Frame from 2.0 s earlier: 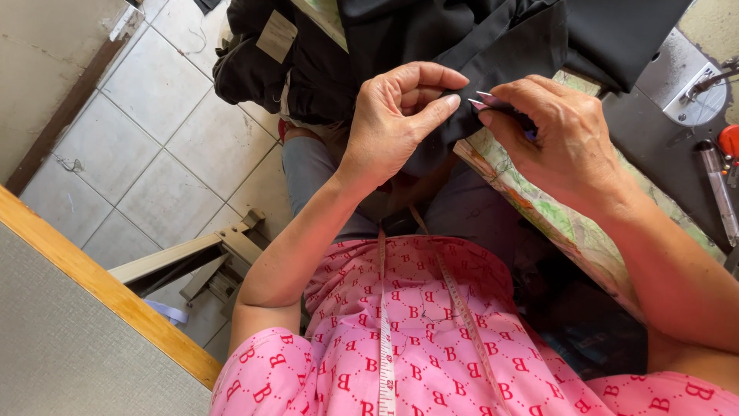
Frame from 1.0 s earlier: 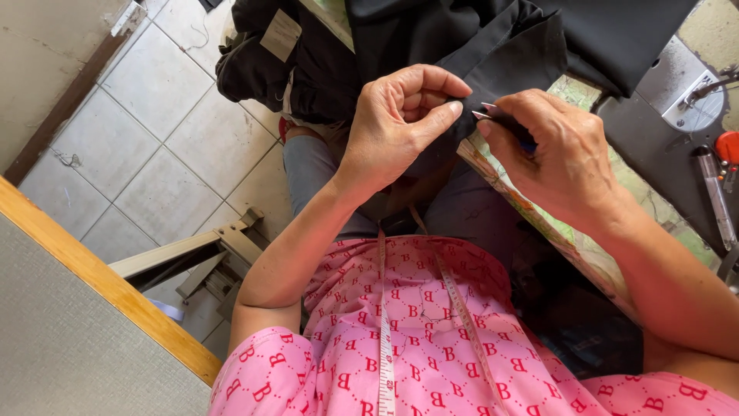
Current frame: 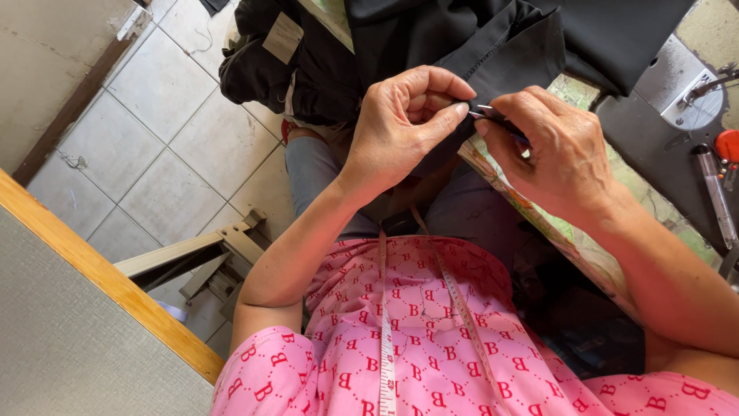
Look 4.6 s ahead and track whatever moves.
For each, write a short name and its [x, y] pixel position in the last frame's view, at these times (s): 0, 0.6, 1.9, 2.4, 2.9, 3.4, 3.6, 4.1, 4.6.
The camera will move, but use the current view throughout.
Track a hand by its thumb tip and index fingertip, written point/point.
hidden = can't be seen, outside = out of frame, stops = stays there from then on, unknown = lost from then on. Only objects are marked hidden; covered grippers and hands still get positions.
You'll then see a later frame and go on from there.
black trousers: [485, 40] [484, 42] [493, 39] [490, 46] [496, 42] outside outside outside outside
thread snips: [503, 119] [527, 120] [559, 133] [538, 133] [588, 95] [524, 136] [611, 55] [552, 86] [587, 19]
left hand: [469, 109]/[472, 97] [474, 110]/[483, 102] [475, 108]/[484, 119] [484, 146]/[484, 150] [491, 141]/[488, 151] [486, 174]/[466, 171] [429, 144]/[436, 156] [465, 136]/[476, 122] [470, 115]/[477, 111]
right hand: [485, 117]/[494, 115] [476, 120]/[500, 113] [531, 136]/[529, 109] [494, 125]/[493, 125] [537, 86]/[540, 103] [545, 95]/[538, 94] [617, 54]/[620, 52] [532, 98]/[557, 88] [635, 24]/[609, 15]

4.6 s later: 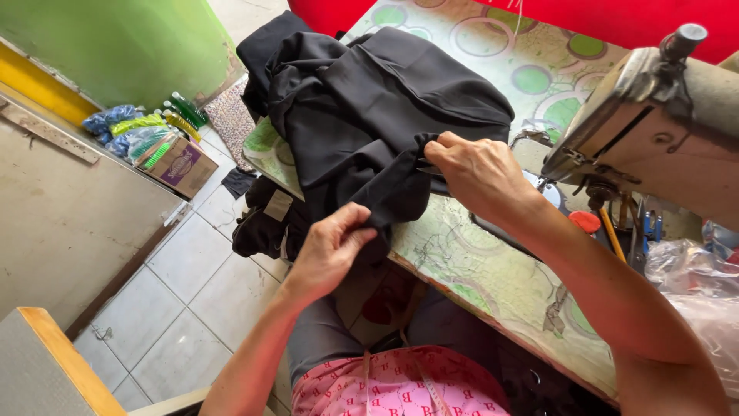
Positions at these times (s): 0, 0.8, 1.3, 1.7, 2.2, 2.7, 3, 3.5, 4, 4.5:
black trousers: [375, 116] [364, 118] [346, 133] [348, 132] [336, 132] [325, 178] [336, 160] [350, 131] [363, 127] [367, 125]
thread snips: [432, 168] [442, 165] [422, 161] [400, 191] [406, 183] [401, 185] [399, 186] [394, 189] [368, 236] [377, 215]
left hand: [374, 229]/[377, 226] [375, 243]/[358, 209] [383, 250]/[380, 245] [378, 262]/[377, 262] [381, 249]/[387, 241] [352, 243]/[362, 254] [371, 247]/[375, 235] [370, 246]/[374, 239] [355, 235]/[346, 216] [349, 231]/[338, 212]
right hand: [459, 166]/[442, 164] [417, 173]/[430, 177] [401, 179]/[414, 180] [388, 202]/[389, 199] [393, 192]/[393, 190] [358, 162]/[357, 162] [394, 155]/[392, 154] [388, 196]/[382, 189] [349, 246]/[350, 238] [354, 233]/[360, 220]

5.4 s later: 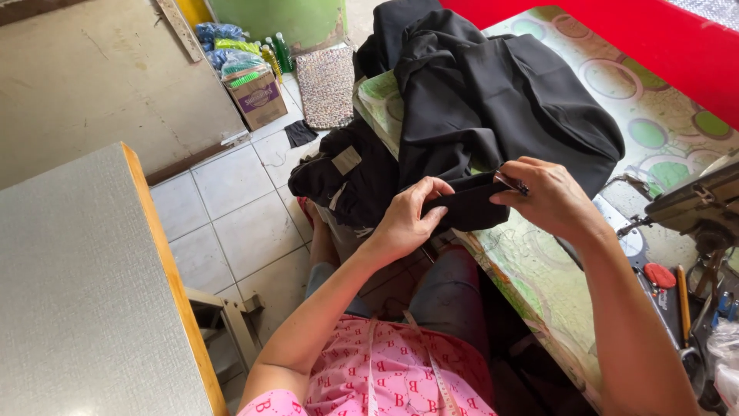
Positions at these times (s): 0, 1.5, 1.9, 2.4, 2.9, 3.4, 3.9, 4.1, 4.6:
black trousers: [494, 104] [512, 105] [527, 112] [511, 116] [488, 139] [470, 150] [481, 150] [481, 152] [484, 155]
thread snips: [513, 184] [476, 180] [511, 161] [489, 191] [526, 166] [518, 170] [502, 197] [501, 203] [497, 203]
left hand: [448, 212]/[453, 193] [451, 195]/[453, 204] [467, 199]/[466, 205] [455, 210]/[465, 209] [450, 209]/[441, 206] [464, 184]/[461, 189] [471, 182]/[481, 181] [473, 184]/[483, 177] [479, 186]/[489, 180]
right hand: [491, 204]/[509, 193] [448, 190]/[450, 190] [486, 159]/[486, 166] [469, 203]/[463, 199] [489, 167]/[493, 160] [494, 183]/[508, 172] [491, 201]/[497, 198] [490, 203]/[496, 205] [491, 205]/[502, 211]

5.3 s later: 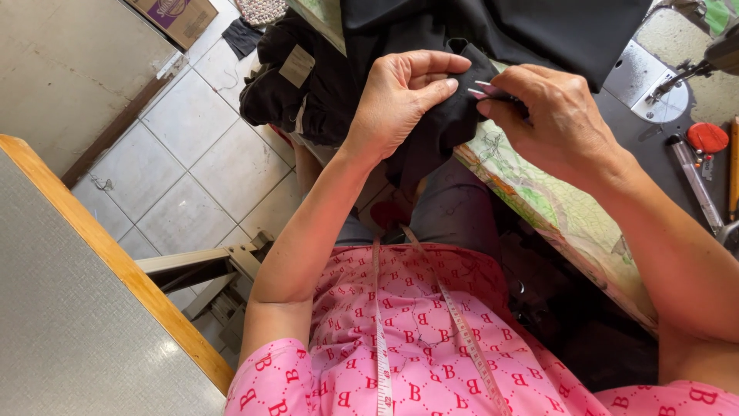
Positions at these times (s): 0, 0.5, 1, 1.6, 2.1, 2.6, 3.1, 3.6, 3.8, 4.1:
black trousers: [462, 32] [463, 26] outside outside outside outside outside outside outside outside
thread snips: [499, 95] [489, 110] [520, 105] [547, 60] [528, 71] [509, 82] [519, 96] [517, 102] [507, 110] [559, 69]
left hand: [459, 84]/[470, 63] [454, 90]/[471, 64] [459, 99]/[475, 68] [460, 103]/[482, 72] [418, 117]/[437, 72] [455, 122]/[464, 81] [480, 111]/[489, 111] [478, 132]/[483, 134] [472, 144]/[476, 133] [453, 150]/[460, 150]
right hand: [485, 102]/[494, 101] [476, 116]/[492, 121] [469, 120]/[491, 94] [499, 79]/[518, 80] [562, 37]/[563, 38] [471, 113]/[494, 87] [512, 101]/[524, 96] [472, 118]/[478, 111] [473, 108]/[476, 108] [510, 70]/[504, 84]

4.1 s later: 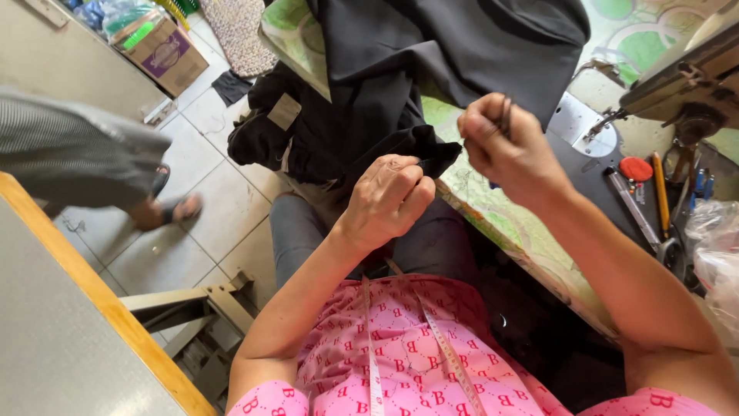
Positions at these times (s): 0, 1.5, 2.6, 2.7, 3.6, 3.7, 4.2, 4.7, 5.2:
black trousers: [439, 52] [438, 16] [433, 70] [434, 74] [440, 76] [437, 65] [444, 23] [426, 20] [420, 28]
thread snips: [506, 119] hidden [466, 162] [462, 163] [482, 138] [476, 136] [430, 182] [450, 159] [476, 146]
left hand: [423, 184]/[429, 184] [355, 146]/[363, 153] [388, 153]/[373, 179] [398, 150]/[392, 158] [445, 178]/[439, 184] [449, 179]/[442, 186] [426, 148]/[429, 121] [434, 170]/[438, 152] [389, 144]/[391, 138]
right hand: [467, 119]/[463, 130] [552, 109]/[539, 105] [435, 168]/[432, 134] [435, 173]/[426, 136] [454, 145]/[427, 141] [454, 142]/[432, 143] [420, 191]/[434, 149] [439, 166]/[444, 130] [452, 153]/[461, 122]

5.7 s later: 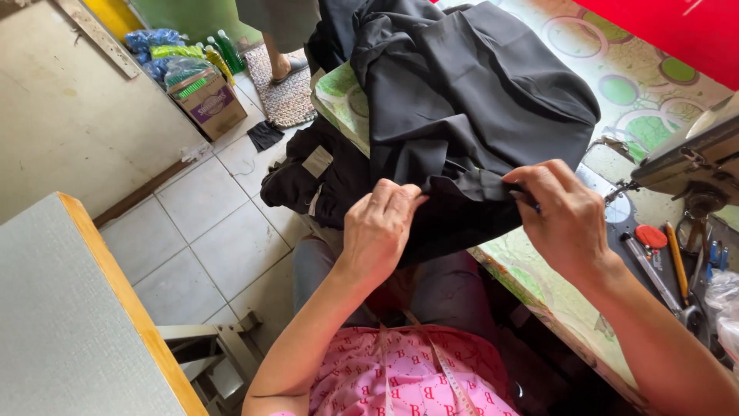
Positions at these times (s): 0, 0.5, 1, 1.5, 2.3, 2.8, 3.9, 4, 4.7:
black trousers: [468, 104] [461, 98] [463, 101] [471, 104] [493, 104] [502, 105] [484, 136] [482, 138] [474, 156]
thread snips: [525, 198] [523, 190] [493, 229] [478, 238] [497, 222] [465, 230] [523, 190] [509, 206] [494, 214]
left hand: [425, 195]/[416, 191] [373, 187]/[383, 187] [374, 214]/[385, 213] [438, 249]/[459, 256] [467, 220]/[456, 213] [465, 219]/[452, 210] [436, 203]/[427, 199] [433, 191]/[423, 185] [442, 210]/[441, 185]
right hand: [519, 192]/[509, 180] [501, 190]/[505, 190] [469, 228]/[470, 219] [460, 234]/[459, 225] [471, 216]/[477, 209] [476, 219]/[477, 222] [490, 187]/[492, 193] [474, 203]/[476, 202] [460, 218]/[465, 207]

